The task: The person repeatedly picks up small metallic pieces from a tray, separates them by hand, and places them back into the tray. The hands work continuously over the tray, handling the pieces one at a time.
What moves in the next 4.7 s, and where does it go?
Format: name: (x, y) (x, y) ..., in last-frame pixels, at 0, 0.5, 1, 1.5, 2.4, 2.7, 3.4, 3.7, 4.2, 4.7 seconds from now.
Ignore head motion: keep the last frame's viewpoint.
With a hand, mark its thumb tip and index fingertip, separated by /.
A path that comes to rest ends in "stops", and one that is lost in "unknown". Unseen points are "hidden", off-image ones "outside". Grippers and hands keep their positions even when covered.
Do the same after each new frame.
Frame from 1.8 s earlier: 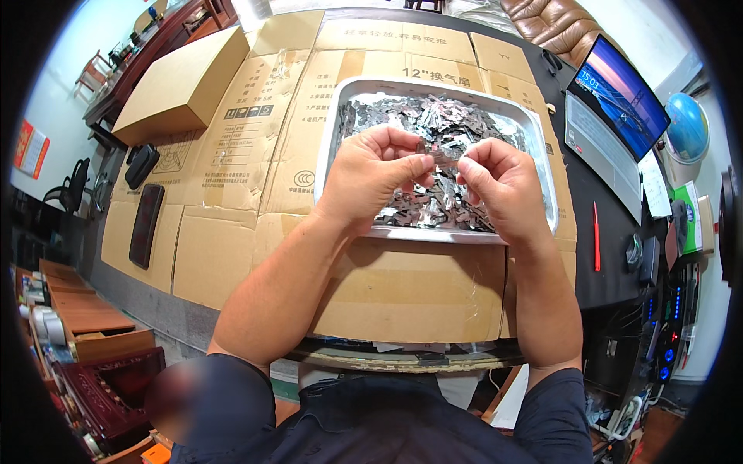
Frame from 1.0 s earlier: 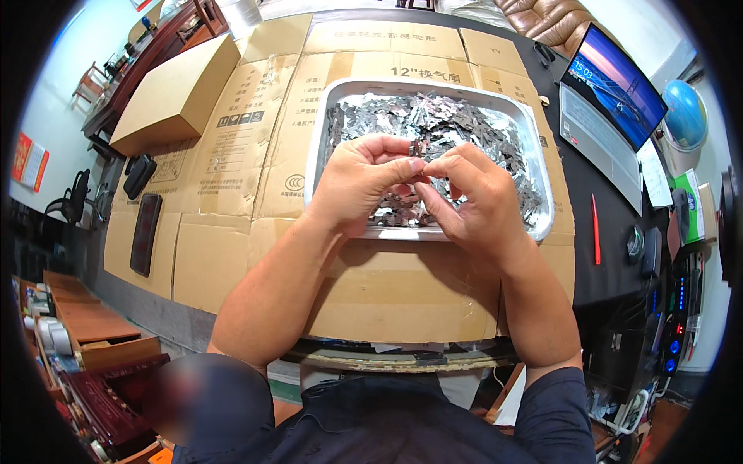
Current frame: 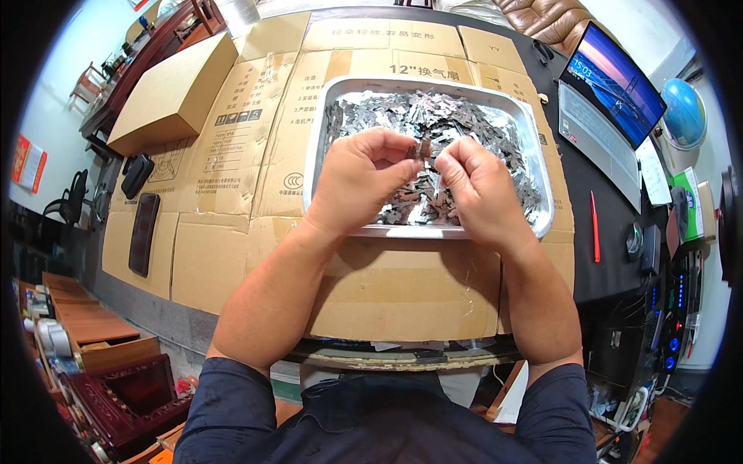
small stack of thin metal pieces: (423, 151) (423, 154) (424, 165) (415, 148) (390, 130) (391, 131) (396, 132) (396, 134) (396, 133) (404, 136)
thin flat metal piece: hidden hidden hidden hidden hidden hidden hidden (459, 185) (459, 159) (447, 159)
left hand: (416, 163)/(417, 150) (416, 165)/(416, 153) (422, 178)/(420, 167) (417, 156)/(412, 151) (398, 135)/(395, 132) (399, 136)/(396, 134) (401, 140)/(400, 133) (404, 139)/(403, 137) (402, 140)/(401, 133) (411, 145)/(405, 140)
right hand: (442, 156)/(448, 169) (421, 186)/(425, 138) (420, 195)/(424, 154) (442, 166)/(446, 130) (460, 215)/(462, 204) (474, 177)/(478, 178) (450, 193)/(452, 184) (457, 191)/(459, 187) (463, 168)/(473, 163) (458, 162)/(453, 157)

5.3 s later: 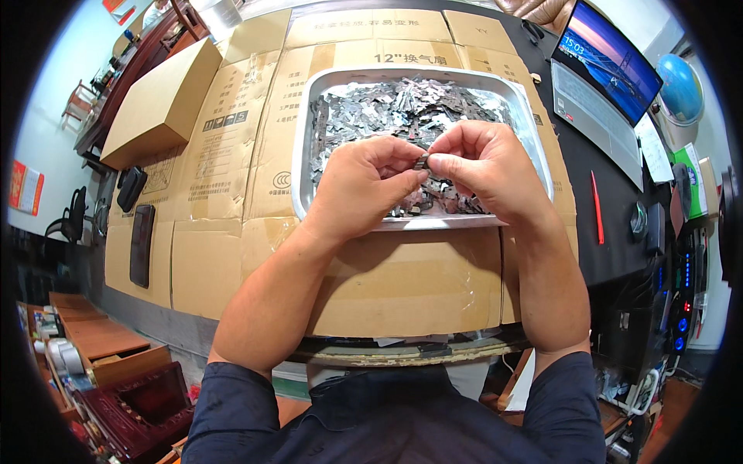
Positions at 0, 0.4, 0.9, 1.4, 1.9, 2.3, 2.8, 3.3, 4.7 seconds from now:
small stack of thin metal pieces: (421, 161) (421, 165) (411, 156) (410, 148) (409, 146) (405, 143) (401, 149) (413, 151) (410, 156)
left hand: (420, 176)/(421, 161) (420, 179)/(424, 166) (416, 167)/(416, 161) (412, 157)/(405, 148) (410, 155)/(406, 147) (403, 151)/(397, 145) (407, 157)/(409, 150) (402, 157)/(412, 145) (407, 166)/(403, 152)
right hand: (433, 159)/(434, 162) (431, 146)/(436, 159) (412, 155)/(417, 157) (448, 122)/(449, 150) (432, 138)/(437, 153) (413, 174)/(417, 133) (406, 183)/(409, 138) (412, 180)/(413, 127) (411, 185)/(406, 138)

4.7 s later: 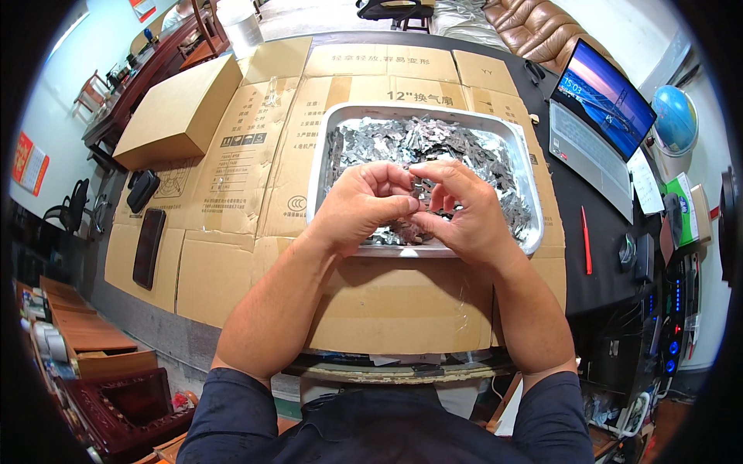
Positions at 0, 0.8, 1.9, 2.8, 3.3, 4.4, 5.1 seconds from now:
small stack of thin metal pieces: (417, 191) (411, 197) (410, 184) (413, 196) (413, 197) (406, 202) (428, 193)
left hand: (413, 199)/(410, 187) (409, 177)/(413, 190) (401, 175)/(409, 159) (405, 183)/(421, 168) (405, 193)/(419, 174) (415, 211)/(410, 158) (419, 193)/(433, 193)
right hand: (416, 217)/(414, 175) (412, 225)/(414, 176) (418, 211)/(421, 165) (410, 220)/(415, 179) (413, 221)/(420, 187) (410, 225)/(404, 189) (426, 214)/(423, 174)

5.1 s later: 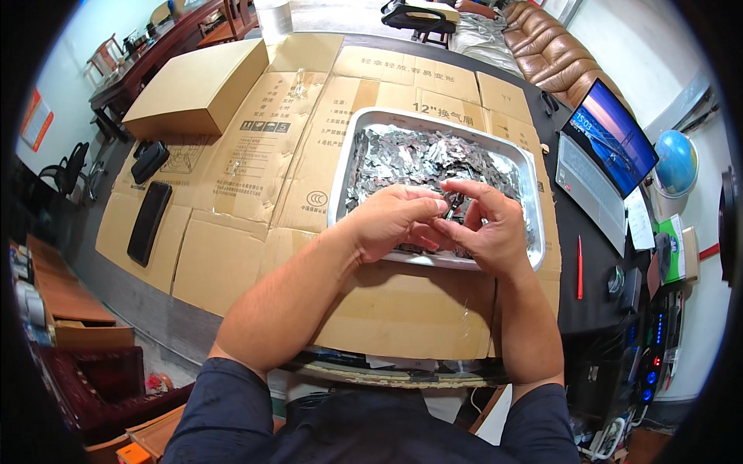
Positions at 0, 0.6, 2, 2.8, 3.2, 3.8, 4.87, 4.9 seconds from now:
small stack of thin metal pieces: (448, 205) (440, 209) (449, 202) (439, 201) (439, 204) (396, 156) stops
left hand: (440, 205)/(451, 206) (441, 219)/(452, 218) (438, 204)/(450, 201) (437, 211)/(439, 198) (438, 218)/(441, 204) (404, 165)/(404, 152) (410, 165)/(410, 154) (411, 166)/(411, 155)
right hand: (443, 225)/(446, 187) (435, 228)/(437, 189) (442, 225)/(448, 184) (440, 215)/(445, 188) (439, 213)/(444, 200) (467, 200)/(468, 195) (459, 229)/(460, 222) (461, 225)/(462, 219)

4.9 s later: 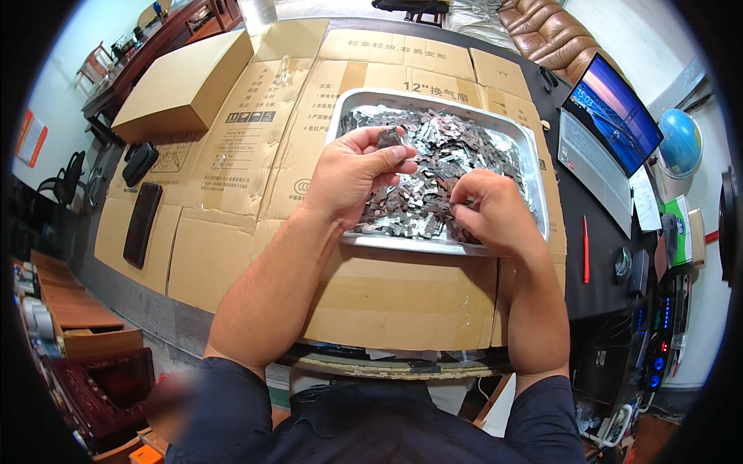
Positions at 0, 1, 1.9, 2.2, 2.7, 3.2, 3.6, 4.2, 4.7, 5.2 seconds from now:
small stack of thin metal pieces: (389, 138) (429, 174) (426, 172) (429, 172) (422, 169) (426, 181) (429, 186) (422, 171) (430, 176) (422, 191)
thin flat metal piece: (454, 204) (440, 177) hidden hidden hidden hidden hidden hidden hidden hidden
left hand: (400, 147)/(400, 135) (431, 188)/(434, 169) (434, 185)/(437, 173) (436, 186)/(443, 180) (429, 181)/(435, 181) (432, 196)/(439, 198) (433, 201)/(435, 203) (430, 182)/(432, 183) (435, 190)/(440, 186) (432, 206)/(432, 151)
right hand: (458, 208)/(459, 201) (441, 186)/(441, 182) (440, 185)/(437, 175) (444, 183)/(442, 176) (433, 198)/(440, 162) (432, 212)/(434, 172) (429, 213)/(433, 177) (441, 186)/(439, 176) (442, 181)/(441, 169) (433, 187)/(431, 188)

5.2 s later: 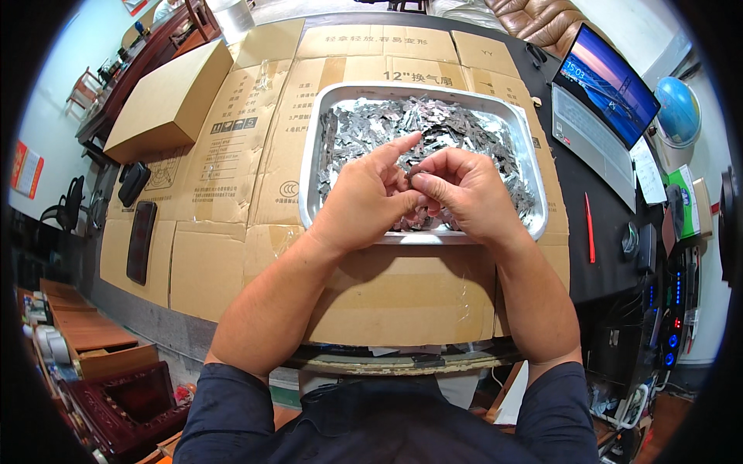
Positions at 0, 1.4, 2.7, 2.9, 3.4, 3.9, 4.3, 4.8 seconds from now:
small stack of thin metal pieces: (407, 182) (422, 197) (407, 169) (407, 169) (409, 177) (415, 181) (409, 171) (415, 173)
left hand: (419, 196)/(415, 139) (421, 195)/(419, 151) (408, 180)/(410, 158) (406, 182)/(413, 157) (412, 186)/(419, 172) (420, 186)/(429, 191) (400, 149)/(408, 164) (417, 185)/(413, 171)
right hand: (417, 176)/(416, 178) (424, 180)/(423, 183) (411, 208)/(411, 153) (410, 207)/(408, 155) (418, 204)/(408, 162) (420, 203)/(412, 165) (420, 203)/(422, 153) (418, 200)/(415, 156)

